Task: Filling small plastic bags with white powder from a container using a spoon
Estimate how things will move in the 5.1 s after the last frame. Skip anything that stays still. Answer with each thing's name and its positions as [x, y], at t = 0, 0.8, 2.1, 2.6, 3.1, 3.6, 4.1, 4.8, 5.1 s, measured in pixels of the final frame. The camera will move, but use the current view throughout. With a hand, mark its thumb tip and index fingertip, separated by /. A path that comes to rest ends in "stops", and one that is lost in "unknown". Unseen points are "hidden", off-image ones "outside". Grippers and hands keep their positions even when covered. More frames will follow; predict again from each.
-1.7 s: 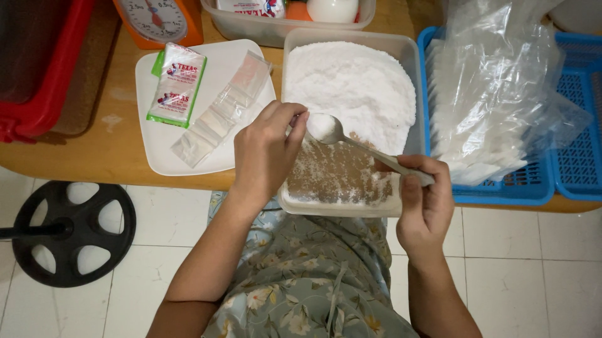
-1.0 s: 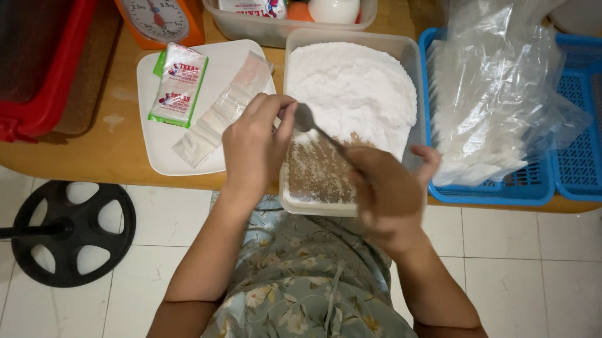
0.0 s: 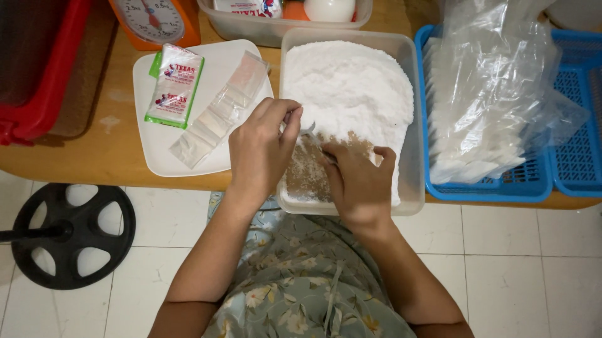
metal spoon: [325, 153] [370, 149] [347, 145] [365, 170] [339, 143] [364, 151] [372, 149] [321, 142] [313, 136]
small clear plastic bag of white powder: [301, 131] [304, 129] hidden hidden hidden hidden [303, 132] [290, 129] [276, 123]
left hand: [299, 110]/[298, 111] [300, 109]/[298, 111] [295, 107]/[293, 108] [296, 108]/[295, 112] [298, 109]/[297, 112] [298, 109]/[297, 111] [298, 110]/[298, 112] [287, 105]/[290, 107] [271, 97]/[272, 98]
right hand: [324, 160]/[325, 146] [407, 176]/[400, 158] [362, 171]/[368, 157] [377, 180]/[377, 174] [346, 156]/[344, 144] [384, 167]/[378, 153] [420, 176]/[411, 160] [340, 154]/[323, 141] [347, 168]/[323, 160]

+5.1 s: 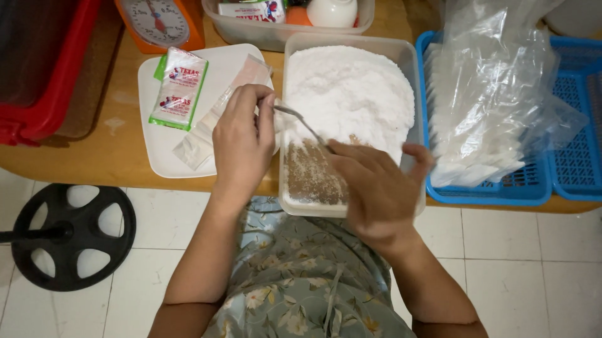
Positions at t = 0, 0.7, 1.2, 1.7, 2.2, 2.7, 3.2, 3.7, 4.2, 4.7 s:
metal spoon: [315, 135] [402, 116] [402, 118] [412, 121] stops
small clear plastic bag of white powder: [277, 122] [284, 122] [269, 106] [344, 96] [362, 125] [353, 119] [354, 128] [337, 125] [346, 145] [341, 152]
left hand: [273, 96]/[274, 98] [273, 101]/[271, 100] [241, 33]/[247, 29] [348, 40]/[348, 16] [359, 150]/[344, 55] [363, 138]/[362, 125] [368, 157]/[367, 134] [356, 141]/[356, 114] [347, 173]/[352, 154] [345, 175]/[351, 156]
right hand: [348, 167]/[325, 159] [425, 143]/[411, 125] [436, 148]/[416, 124] [342, 163]/[367, 122] [341, 169]/[337, 161] [325, 175]/[333, 185] [324, 178]/[324, 172] [330, 172]/[328, 181] [395, 91]/[393, 67] [405, 91]/[388, 49]

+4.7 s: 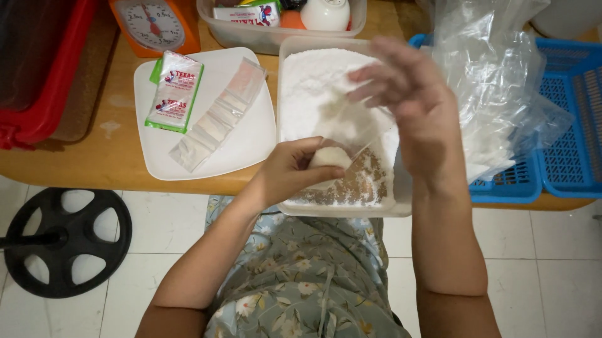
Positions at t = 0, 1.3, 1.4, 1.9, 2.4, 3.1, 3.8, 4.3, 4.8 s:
small clear plastic bag of white powder: [336, 153] [326, 131] [325, 134] [306, 123] [272, 121] [277, 100] [286, 96] stops
left hand: [340, 176]/[345, 157] [343, 159]/[348, 123] [343, 160]/[349, 133] [310, 141]/[317, 132] [270, 140]/[271, 135] [264, 114]/[247, 106] [269, 102]/[245, 98] stops
right hand: [396, 92]/[379, 50] [319, 176]/[314, 180] [321, 178]/[316, 176] [344, 146]/[338, 109] [355, 88]/[351, 80] [344, 108]/[348, 104] [338, 108]/[344, 103] [337, 111]/[344, 110] [337, 112]/[343, 105]

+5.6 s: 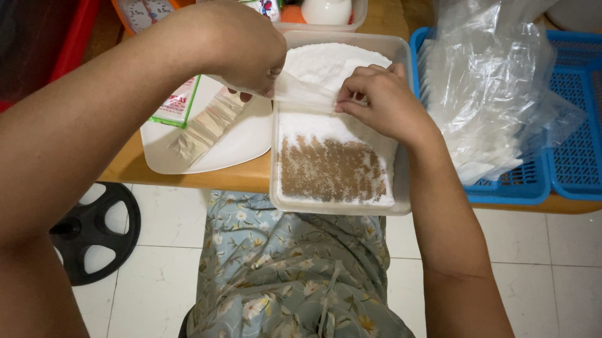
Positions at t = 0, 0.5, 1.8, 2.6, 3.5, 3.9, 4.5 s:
small clear plastic bag of white powder: [287, 89] [287, 88] [287, 89] [304, 92] [314, 83] [309, 83] [309, 92]
left hand: [260, 90]/[241, 95] [262, 93]/[243, 94] [261, 93]/[238, 97] [311, 72]/[327, 54] [324, 84]/[323, 67] [327, 103]/[313, 47] [314, 82]/[319, 75]
right hand: [337, 109]/[346, 107] [337, 109]/[345, 109] [336, 111]/[342, 107] [344, 112]/[333, 80] [316, 122]/[320, 130] [319, 120]/[321, 132] [314, 131]/[323, 133]

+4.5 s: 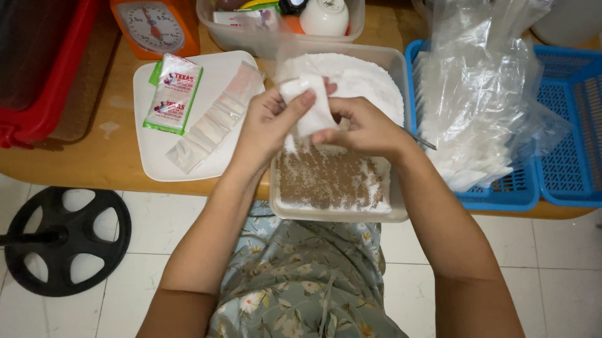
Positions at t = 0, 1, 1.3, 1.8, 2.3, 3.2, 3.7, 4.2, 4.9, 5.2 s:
small clear plastic bag of white powder: [308, 101] [309, 101] [335, 126] [337, 125] [291, 108] [290, 98] [290, 97] [291, 93] stops
left hand: [313, 92]/[318, 86] [323, 100]/[328, 92] [347, 140]/[347, 141] [342, 137]/[337, 144] [282, 122]/[264, 113] [267, 99]/[260, 86] [265, 94]/[256, 87] [266, 91]/[264, 83] stops
right hand: [312, 139]/[322, 141] [324, 119]/[325, 133] [358, 96]/[318, 87] [415, 49]/[397, 30] [362, 106]/[372, 56] [347, 115]/[353, 112] [344, 115]/[350, 113] [340, 117]/[350, 111] [343, 117]/[349, 114] [342, 118]/[348, 109]

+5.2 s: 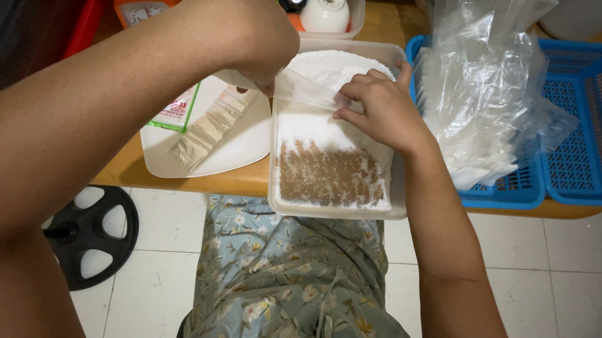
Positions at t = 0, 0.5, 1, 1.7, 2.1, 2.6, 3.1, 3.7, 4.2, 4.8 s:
small clear plastic bag of white powder: [287, 86] [288, 86] [289, 87] [288, 102] [310, 93] [314, 95] [308, 92] [314, 88] [310, 89] [314, 94]
left hand: [262, 89]/[257, 75] [265, 92]/[260, 74] [264, 97]/[259, 76] [285, 114]/[288, 115] [314, 80]/[328, 59] [329, 103]/[335, 74] [311, 86]/[323, 68] [313, 86]/[329, 67] [316, 87]/[329, 73] [323, 100]/[331, 67]
right hand: [340, 115]/[345, 106] [339, 116]/[344, 108] [339, 120]/[344, 107] [403, 52]/[398, 37] [321, 145]/[315, 126] [319, 124]/[316, 136] [326, 104]/[316, 124] [316, 127]/[313, 139] [320, 112]/[316, 138] [321, 112]/[313, 121]

